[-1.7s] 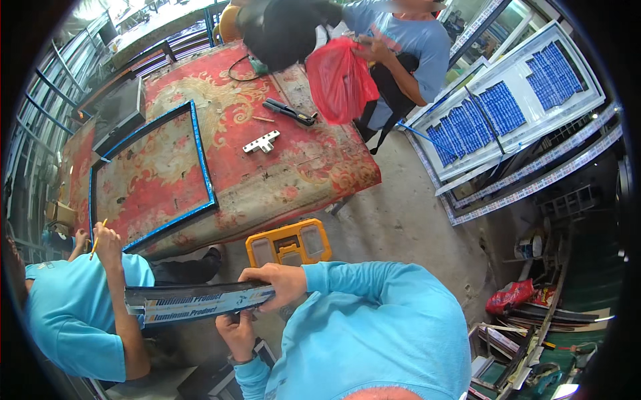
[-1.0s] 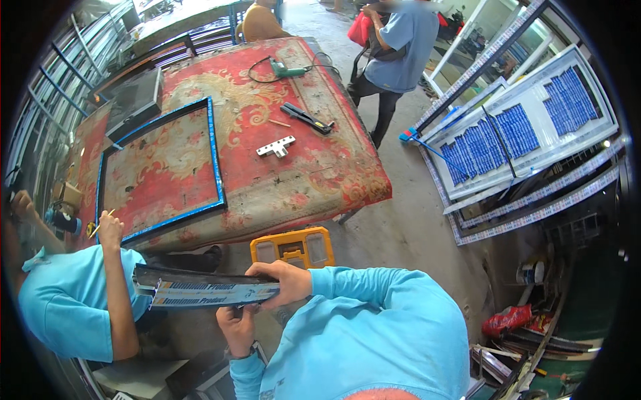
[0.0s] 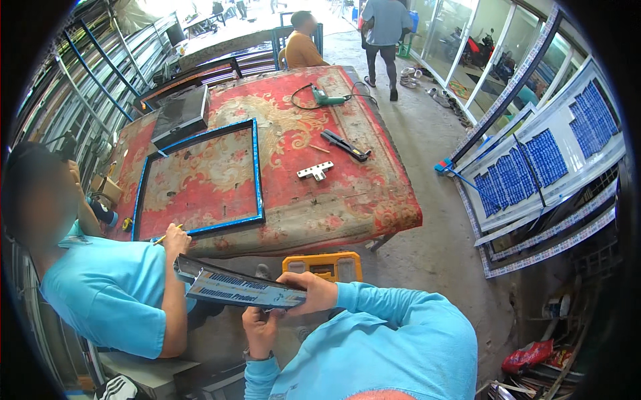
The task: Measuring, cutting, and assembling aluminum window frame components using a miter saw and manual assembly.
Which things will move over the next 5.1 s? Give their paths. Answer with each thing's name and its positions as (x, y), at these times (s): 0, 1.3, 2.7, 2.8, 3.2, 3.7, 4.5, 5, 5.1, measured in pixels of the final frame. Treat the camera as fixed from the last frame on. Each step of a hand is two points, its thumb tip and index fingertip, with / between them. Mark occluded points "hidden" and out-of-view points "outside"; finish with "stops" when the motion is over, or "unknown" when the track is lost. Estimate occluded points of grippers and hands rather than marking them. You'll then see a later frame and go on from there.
long black aluminum profile with printed film: (240, 286) (249, 271) (311, 210) (308, 212) (306, 196) (320, 193) stops
small aluminum profile offcut: (264, 315) (270, 299) (281, 291) (292, 288) (300, 280) (306, 270) (264, 281) (275, 276) (277, 276)
left hand: (277, 307)/(273, 300) (283, 295)/(280, 286) (291, 287)/(283, 282) (300, 285)/(292, 279) (309, 277)/(302, 272) (316, 267)/(308, 262) (272, 283)/(259, 273) (270, 286)/(268, 271) (269, 286)/(267, 272)
right hand: (289, 315)/(275, 287) (293, 301)/(283, 271) (334, 224)/(323, 209) (331, 220)/(320, 207) (324, 207)/(312, 187) (314, 259)/(304, 251) (347, 293)/(345, 288) (330, 243)/(324, 237) (328, 229)/(324, 218)

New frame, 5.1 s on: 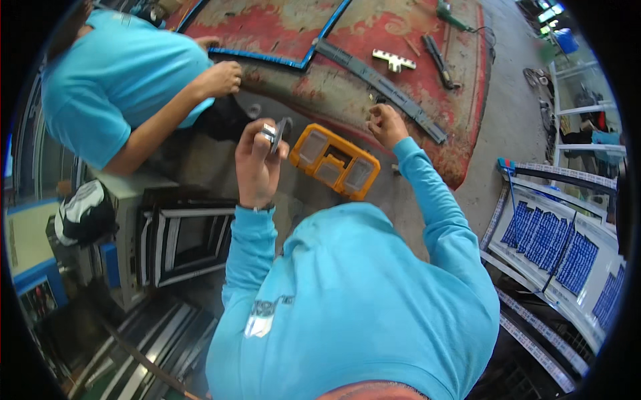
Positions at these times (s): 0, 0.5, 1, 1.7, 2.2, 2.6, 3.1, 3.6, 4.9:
small aluminum profile offcut: (274, 134) (272, 117) hidden hidden hidden hidden hidden hidden hidden
small aluminum profile offcut: (379, 99) (364, 101) (346, 103) (281, 95) (260, 56) (269, 36) (276, 23) (262, 24) (248, 35)
left hand: (257, 141)/(267, 125) (254, 127)/(262, 114) (301, 107)/(293, 90) (288, 106)/(279, 95) (266, 65)/(261, 61) (279, 45)/(269, 39) (290, 27)/(274, 24) (273, 25)/(263, 29) (262, 65)/(253, 63)
right hand: (367, 123)/(371, 111) (376, 113)/(373, 101) (346, 106)/(342, 101) (330, 122)/(327, 119) (358, 102)/(362, 97) (338, 84)/(344, 82) (339, 87)/(345, 84) (343, 89)/(349, 85) (257, 30)/(254, 37)

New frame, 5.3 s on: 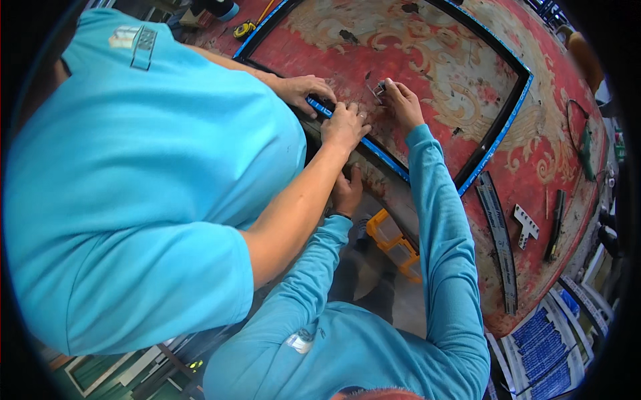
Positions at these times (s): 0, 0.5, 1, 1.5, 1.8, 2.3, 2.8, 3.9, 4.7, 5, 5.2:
small aluminum profile offcut: hidden hidden (329, 108) (324, 111) (341, 110) (356, 105) (355, 104) hidden hidden hidden hidden
small aluminum profile offcut: (380, 89) (376, 80) (378, 77) (379, 80) (379, 82) (375, 86) (377, 88) (382, 62) stops
left hand: (358, 164)/(342, 151) (324, 116)/(338, 110) (323, 114)/(331, 112) (327, 115)/(316, 108) (342, 119)/(334, 108) (358, 114)/(350, 100) (358, 115)/(350, 101) (354, 216)/(341, 194) (343, 250)/(339, 235) (366, 245)/(362, 236) (409, 274)/(402, 265)
right hand: (387, 80)/(380, 84) (376, 76)/(373, 78) (375, 76)/(372, 79) (379, 77)/(374, 81) (379, 79)/(372, 81) (376, 81)/(367, 82) (373, 85)/(366, 87) (383, 54)/(389, 55) (385, 118)/(405, 97) (421, 274)/(434, 265) (438, 325)/(448, 320)

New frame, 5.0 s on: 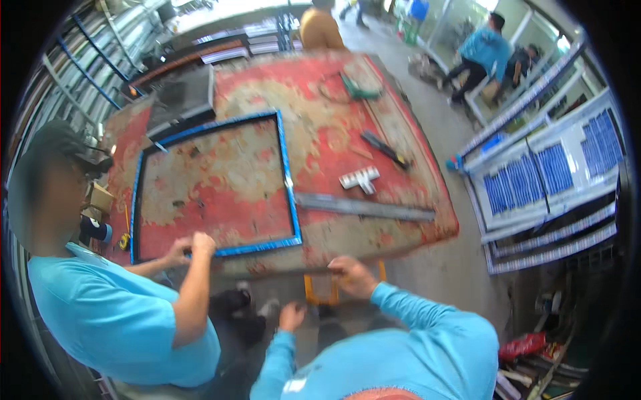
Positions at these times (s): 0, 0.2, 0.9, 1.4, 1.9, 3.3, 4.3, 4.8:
long black aluminum profile with printed film: (366, 208) (366, 208) (378, 209) (356, 199) (431, 136) hidden hidden hidden
left hand: (307, 307)/(300, 306) (344, 289)/(334, 291) (377, 199)/(355, 218) (348, 235)/(332, 236) (437, 118)/(432, 110) (353, 14)/(349, 15) (311, 18)/(309, 24) (316, 18)/(316, 23)
right hand: (336, 279)/(332, 266) (402, 287)/(403, 276) (488, 286)/(490, 282) (493, 249)/(492, 247) (474, 175)/(474, 176) (407, 46)/(408, 49) (369, 21)/(370, 23) (331, 2)/(328, 2)

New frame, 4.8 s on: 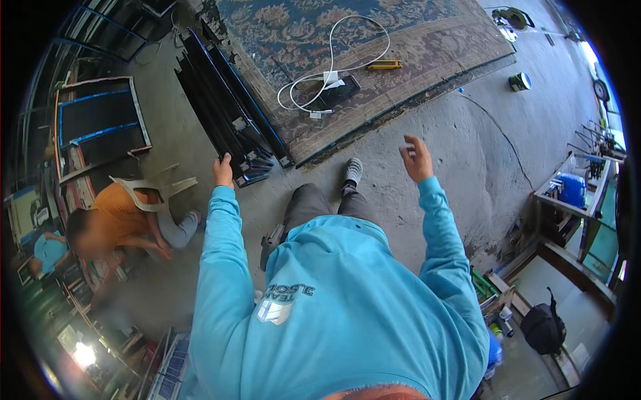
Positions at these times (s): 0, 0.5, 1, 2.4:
black window frame with blue film: (205, 128) (205, 148) (142, 122) hidden
left hand: (226, 151)/(224, 155) (210, 174)/(201, 182) (144, 182)/(133, 190) unknown
right hand: (401, 151)/(406, 139) (378, 154)/(375, 139) (376, 144)/(376, 131) (370, 145)/(352, 109)

